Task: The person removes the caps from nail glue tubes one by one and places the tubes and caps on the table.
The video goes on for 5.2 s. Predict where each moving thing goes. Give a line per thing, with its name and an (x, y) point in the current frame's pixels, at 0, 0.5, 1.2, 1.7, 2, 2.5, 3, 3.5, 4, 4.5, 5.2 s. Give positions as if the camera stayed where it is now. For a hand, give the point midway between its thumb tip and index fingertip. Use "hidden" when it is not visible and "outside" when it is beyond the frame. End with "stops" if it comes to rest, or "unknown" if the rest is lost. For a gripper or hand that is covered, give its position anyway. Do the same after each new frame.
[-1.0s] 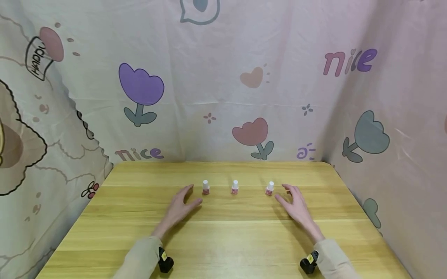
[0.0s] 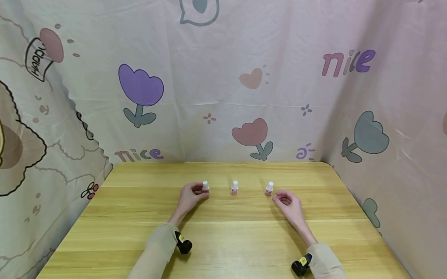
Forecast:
small nail glue bottle with pink label: (205, 190) (207, 191) (213, 200) (220, 207) (224, 209) (229, 213) stops
white glue cap with brush: (205, 184) (207, 185) (213, 194) (220, 200) (224, 203) (229, 206) stops
left hand: (202, 191) (204, 194) (211, 205) (217, 212) (222, 214) (226, 218) (229, 220) stops
right hand: (272, 198) (270, 198) (264, 200) (258, 203) (252, 205) (238, 209) (229, 213) stops

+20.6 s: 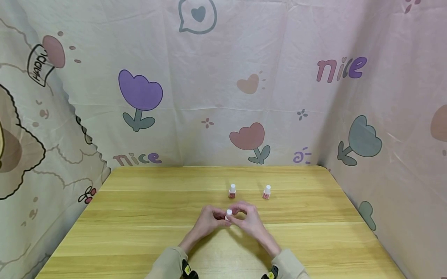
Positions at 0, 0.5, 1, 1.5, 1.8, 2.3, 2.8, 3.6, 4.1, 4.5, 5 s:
white glue cap with brush: (229, 212) (229, 212) (229, 212) (228, 212) (228, 212) (228, 213) (229, 211) (229, 209) (231, 207) (232, 206) (234, 203)
right hand: (224, 217) (224, 217) (223, 217) (222, 215) (222, 216) (223, 216) (223, 215) (224, 212) (226, 210) (227, 207) (230, 204)

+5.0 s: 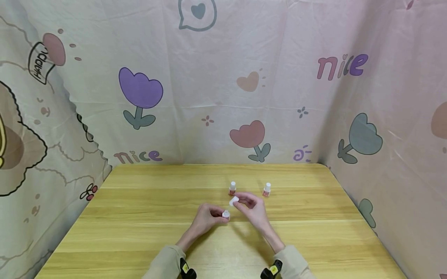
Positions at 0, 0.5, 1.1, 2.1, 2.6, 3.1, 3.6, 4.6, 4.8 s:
small nail glue bottle with pink label: (226, 215) (225, 215) (224, 215) (220, 213) (218, 211) (216, 210) (214, 209) (208, 206) (207, 205)
left hand: (224, 221) (223, 220) (222, 220) (218, 218) (216, 216) (213, 215) (211, 214) (206, 210) (205, 210)

